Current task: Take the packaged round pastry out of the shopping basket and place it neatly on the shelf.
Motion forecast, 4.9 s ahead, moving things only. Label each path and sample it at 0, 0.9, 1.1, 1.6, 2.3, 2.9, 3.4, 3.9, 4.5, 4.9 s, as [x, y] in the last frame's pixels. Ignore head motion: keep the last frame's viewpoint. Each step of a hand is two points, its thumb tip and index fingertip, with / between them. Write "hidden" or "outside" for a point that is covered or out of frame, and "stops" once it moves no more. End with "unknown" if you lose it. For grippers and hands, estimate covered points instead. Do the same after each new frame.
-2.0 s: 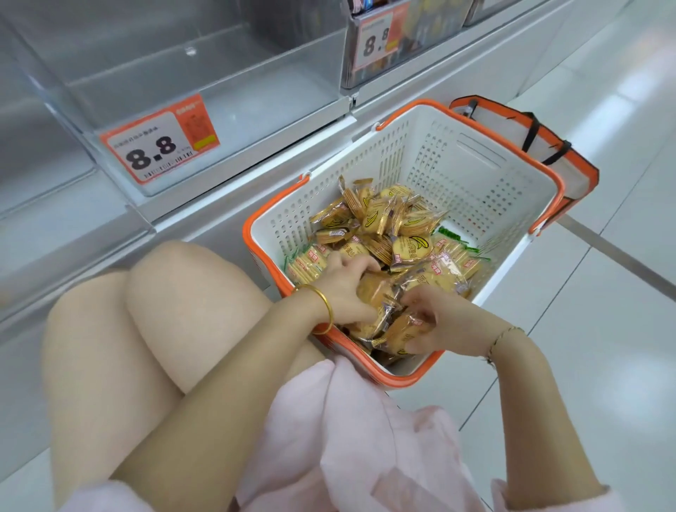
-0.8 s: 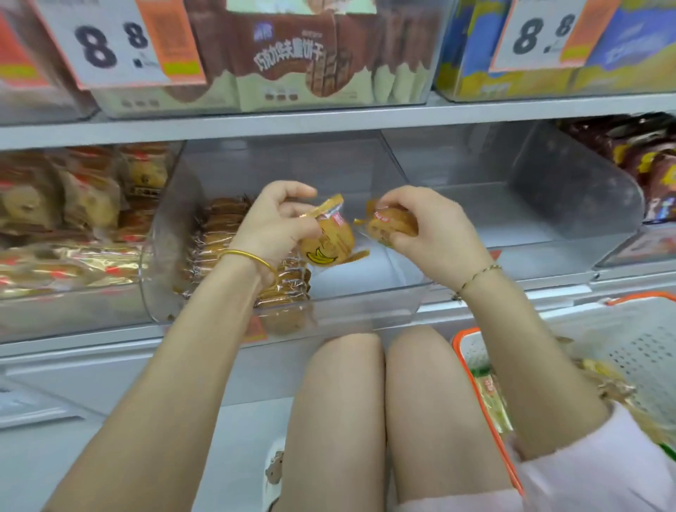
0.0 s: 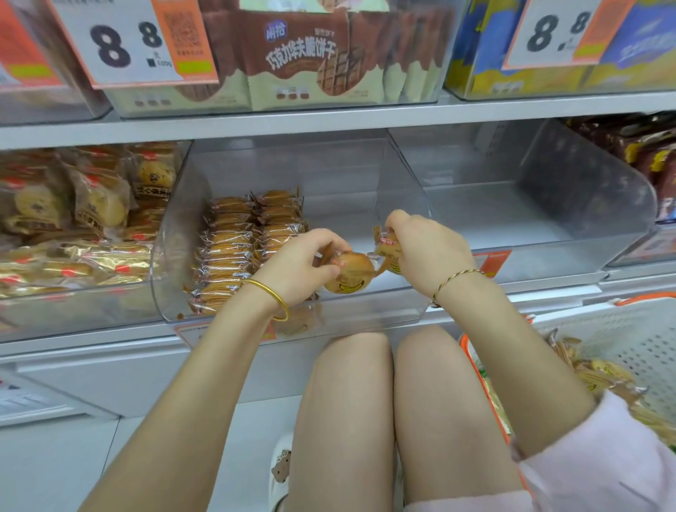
packaged round pastry with banana print: [351, 271] [343, 309] [348, 307] [347, 316] [353, 314] [355, 315] [349, 315] [343, 315] stops
packaged round pastry with banana print: [392, 251] [394, 302] [388, 307] [385, 313] [388, 309] [388, 309] [396, 307] stops
packaged round pastry with banana print: hidden hidden hidden hidden hidden hidden hidden hidden [577, 472] [549, 428]
left hand: [338, 266]/[354, 250] [348, 277]/[346, 287] [368, 305]/[348, 301] [341, 306]/[350, 291] [345, 300]/[352, 288] [348, 300]/[349, 280] [410, 307]/[411, 288] [568, 450]/[563, 430] [590, 492]/[561, 443] [534, 407]/[540, 404]
right hand: [410, 241]/[394, 223] [394, 276]/[383, 283] [371, 289]/[376, 290] [397, 297]/[383, 282] [400, 295]/[381, 283] [402, 293]/[382, 281] [458, 313]/[451, 266] [630, 479]/[600, 449] [636, 495]/[586, 449] [549, 492]/[569, 454]

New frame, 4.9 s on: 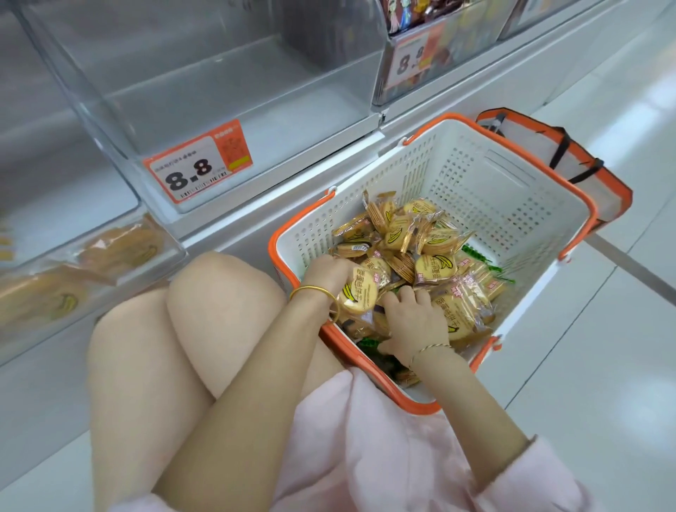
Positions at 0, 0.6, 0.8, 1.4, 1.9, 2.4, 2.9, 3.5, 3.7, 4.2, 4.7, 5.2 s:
packaged round pastry with banana print: [358, 291] [269, 215] [111, 157] outside [5, 255] [9, 260] [20, 268] [28, 267] [29, 266] [37, 261] [36, 261] [0, 274]
packaged round pastry with banana print: [405, 301] [349, 242] [275, 223] [45, 184] [85, 228] [83, 231] [80, 228] [103, 233] [101, 230] [99, 236] [92, 232] [101, 229]
left hand: [345, 279]/[343, 275] [264, 194]/[258, 161] [102, 170]/[98, 98] outside outside/[9, 239] outside outside/[11, 240] outside/[19, 244] outside/[20, 226] [12, 251]/[59, 233] [13, 239]/[52, 221] [267, 245]/[288, 239]
right hand: [379, 340]/[389, 300] [359, 225]/[348, 219] [271, 208]/[266, 204] [47, 171]/[0, 159] [94, 194]/[73, 199] [86, 193]/[79, 191] [90, 198]/[82, 198] [115, 207]/[93, 206] [115, 213]/[84, 201] [102, 202]/[83, 209] [95, 197]/[69, 193] [375, 238]/[358, 234]

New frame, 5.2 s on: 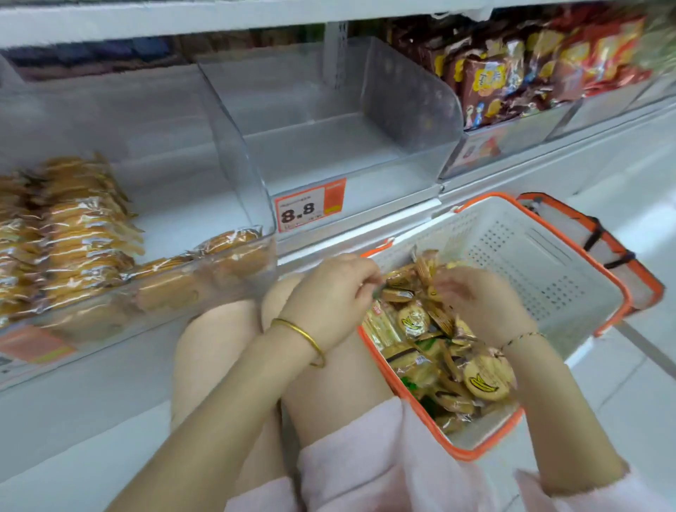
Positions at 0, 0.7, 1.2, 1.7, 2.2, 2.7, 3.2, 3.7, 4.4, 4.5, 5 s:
packaged round pastry with banana print: hidden [420, 372] [403, 294] [137, 180] [177, 240] [191, 255] [190, 243] [166, 252] stops
packaged round pastry with banana print: [488, 377] [490, 379] [465, 313] [258, 185] [208, 211] [220, 240] [213, 229] [221, 229] stops
left hand: [366, 279]/[380, 278] [401, 360]/[409, 344] [395, 278]/[406, 269] [129, 175]/[117, 153] [162, 235]/[169, 212] [137, 252]/[182, 226] [157, 230]/[175, 210] [356, 277]/[365, 275] [406, 317]/[415, 317] [421, 331]/[430, 330] [441, 378]/[465, 357]
right hand: [443, 289]/[426, 283] [489, 373]/[511, 354] [455, 308]/[463, 291] [274, 183]/[253, 164] [236, 189]/[206, 189] [236, 211]/[219, 218] [241, 205]/[203, 185] [401, 259]/[385, 248] [499, 353]/[490, 336] [492, 363]/[498, 341] [503, 373]/[519, 346]

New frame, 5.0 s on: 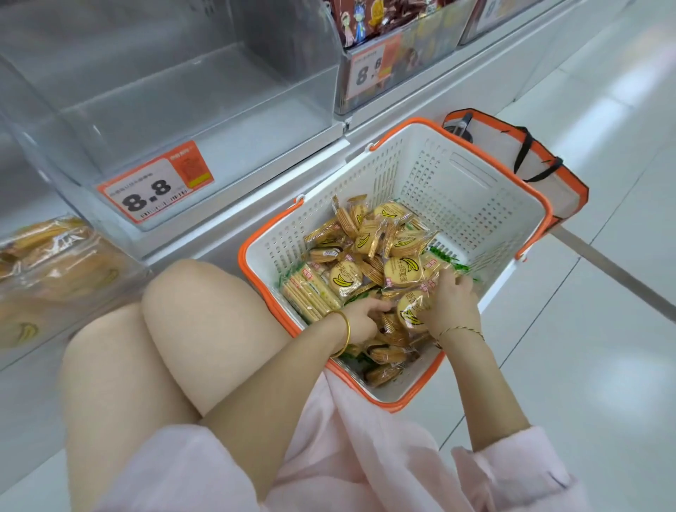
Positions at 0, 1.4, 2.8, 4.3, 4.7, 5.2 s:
packaged round pastry with banana print: [382, 320] outside outside outside stops
packaged round pastry with banana print: [415, 309] [131, 258] [20, 236] [30, 226] stops
packaged round pastry with banana print: [404, 270] hidden hidden hidden hidden [366, 251]
left hand: [368, 332]/[392, 304] outside outside [332, 284]/[340, 281] [312, 283]/[341, 263] [324, 260]/[339, 241]
right hand: [428, 313]/[441, 283] [122, 225]/[77, 209] [28, 199]/outside [388, 272]/[376, 263] [370, 261]/[363, 236] [367, 235]/[369, 239]

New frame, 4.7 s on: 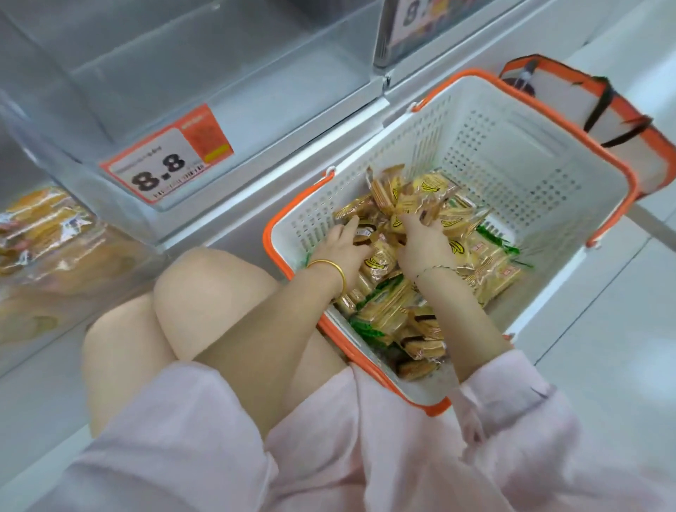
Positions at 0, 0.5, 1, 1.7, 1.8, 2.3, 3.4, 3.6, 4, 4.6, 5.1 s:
packaged round pastry with banana print: [377, 261] [376, 256] [262, 220] outside outside outside outside outside [3, 218] outside outside
packaged round pastry with banana print: hidden [403, 232] [344, 222] outside outside [13, 187] [47, 192] [50, 191] [59, 198] [32, 182] [32, 180]
left hand: [342, 267]/[374, 244] [356, 242]/[373, 220] [259, 208]/[253, 185] outside outside outside outside outside outside outside outside
right hand: [409, 244]/[401, 215] [407, 215]/[408, 218] [356, 222]/[358, 168] outside outside outside [23, 172]/[6, 157] [24, 162]/[9, 153] [20, 169]/[13, 168] outside outside

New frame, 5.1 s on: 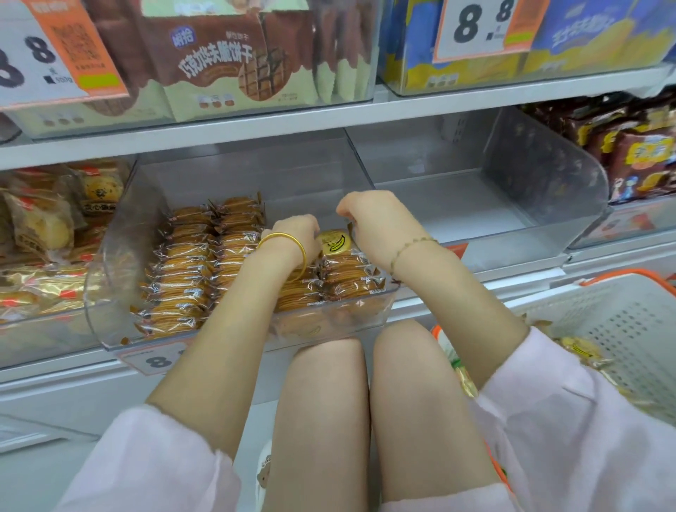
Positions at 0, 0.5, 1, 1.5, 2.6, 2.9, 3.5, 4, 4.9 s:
packaged round pastry with banana print: [309, 257] [312, 258] [310, 257] [309, 260] [308, 260] [309, 259] [309, 259] [288, 259] [288, 259]
packaged round pastry with banana print: [336, 244] [329, 248] [330, 251] [328, 256] [326, 257] [327, 256] [326, 254] [342, 248] [342, 248]
left hand: [318, 242]/[315, 233] [294, 248]/[304, 241] [281, 246]/[295, 239] [289, 251]/[301, 242] [281, 251]/[301, 240] [282, 250]/[302, 237] [289, 248]/[303, 233] [491, 334]/[506, 331] [506, 339]/[505, 306]
right hand: [364, 218]/[341, 207] [329, 238]/[324, 228] [349, 235]/[335, 233] [348, 241]/[328, 238] [350, 249]/[335, 245] [348, 256]/[334, 247] [351, 250]/[326, 234] [525, 378]/[508, 352] [519, 336]/[526, 340]

